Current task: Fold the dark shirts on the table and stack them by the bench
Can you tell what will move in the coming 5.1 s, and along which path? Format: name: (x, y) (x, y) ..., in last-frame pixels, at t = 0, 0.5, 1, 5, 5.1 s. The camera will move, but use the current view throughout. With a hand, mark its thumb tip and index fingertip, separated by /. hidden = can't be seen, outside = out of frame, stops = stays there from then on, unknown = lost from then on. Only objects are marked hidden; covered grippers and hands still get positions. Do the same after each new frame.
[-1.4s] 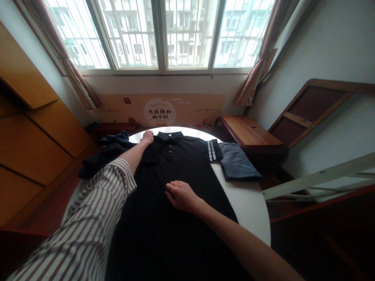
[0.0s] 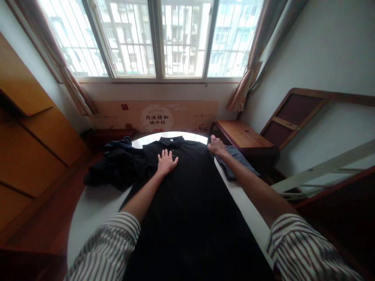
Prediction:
black polo shirt with striped sleeve: (180, 191) (182, 191) (182, 190) (185, 201) (188, 204)
right hand: (207, 149)/(209, 144) (197, 144)/(200, 146) (187, 147)/(190, 144) unknown

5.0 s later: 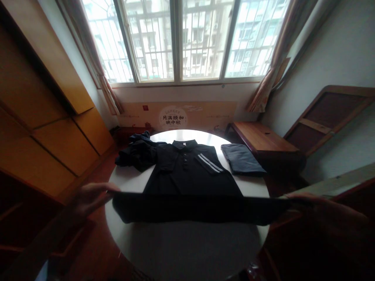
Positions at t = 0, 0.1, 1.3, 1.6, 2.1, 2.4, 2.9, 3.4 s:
black polo shirt with striped sleeve: (190, 186) (192, 188) (190, 168) (191, 167) (191, 165) (188, 192) (188, 192) (188, 184)
left hand: (112, 196)/(117, 194) (127, 171)/(130, 169) (157, 140)/(157, 137) (158, 139)/(158, 138) (135, 146)/(135, 144) (115, 218)/(119, 219) (162, 149)/(162, 149) (165, 139)/(165, 139)

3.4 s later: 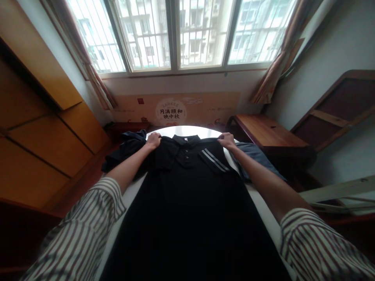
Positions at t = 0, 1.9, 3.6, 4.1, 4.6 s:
black polo shirt with striped sleeve: (190, 194) (191, 209) (193, 198) (193, 197) (192, 194)
left hand: (161, 139)/(162, 138) outside (149, 143)/(145, 142) (158, 144)/(161, 141) (159, 139)/(161, 138)
right hand: (219, 140)/(218, 139) outside outside/(116, 244) outside/(109, 245) outside/(110, 246)

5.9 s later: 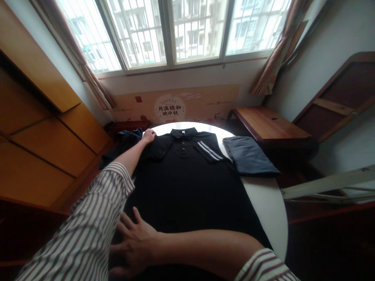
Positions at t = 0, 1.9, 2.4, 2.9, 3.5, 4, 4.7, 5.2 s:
black polo shirt with striped sleeve: (186, 187) (225, 225) (223, 219) (222, 217) (202, 190) (202, 197) (199, 202) (199, 205)
left hand: (158, 137)/(157, 137) (209, 123)/(210, 121) (203, 130)/(202, 126) (192, 140)/(189, 136) unknown
right hand: (108, 280)/(105, 247) outside (272, 279)/(281, 269) outside/(268, 273) (241, 227)/(246, 222) (243, 223)/(251, 239) (247, 232)/(254, 248) (241, 221)/(250, 231)

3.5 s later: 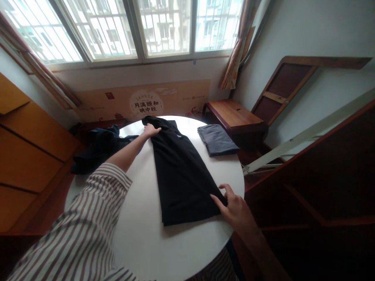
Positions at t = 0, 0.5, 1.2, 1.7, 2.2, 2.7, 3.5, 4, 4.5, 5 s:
black polo shirt with striped sleeve: (180, 170) (179, 174) (177, 177) (178, 180) (181, 177) (181, 173) (182, 175) (183, 175) (182, 169) (181, 174)
right hand: (213, 193)/(217, 190) (214, 190)/(221, 200) (216, 195)/(223, 206) (213, 189)/(220, 194) (179, 153)/(184, 147) (187, 149)/(186, 150) (193, 150)/(193, 152) (180, 159)/(177, 153) (178, 167)/(175, 156) (185, 173)/(184, 168)

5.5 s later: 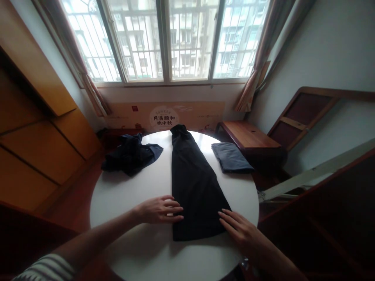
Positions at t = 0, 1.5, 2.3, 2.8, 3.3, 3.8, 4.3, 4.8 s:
black polo shirt with striped sleeve: (195, 183) (186, 190) (187, 195) (188, 199) (189, 201) (189, 201) (191, 202) (190, 214)
left hand: (172, 217)/(182, 220) (180, 136)/(177, 139) (183, 138)/(181, 137) (191, 145)/(193, 142) (190, 161)/(195, 160) (151, 278)/(174, 277) (151, 249)/(162, 242) outside
right hand: (230, 230)/(215, 222) (185, 137)/(186, 139) (179, 163)/(181, 153) (179, 184)/(179, 169) (212, 276)/(199, 233) outside/(211, 273) outside/(243, 250) outside

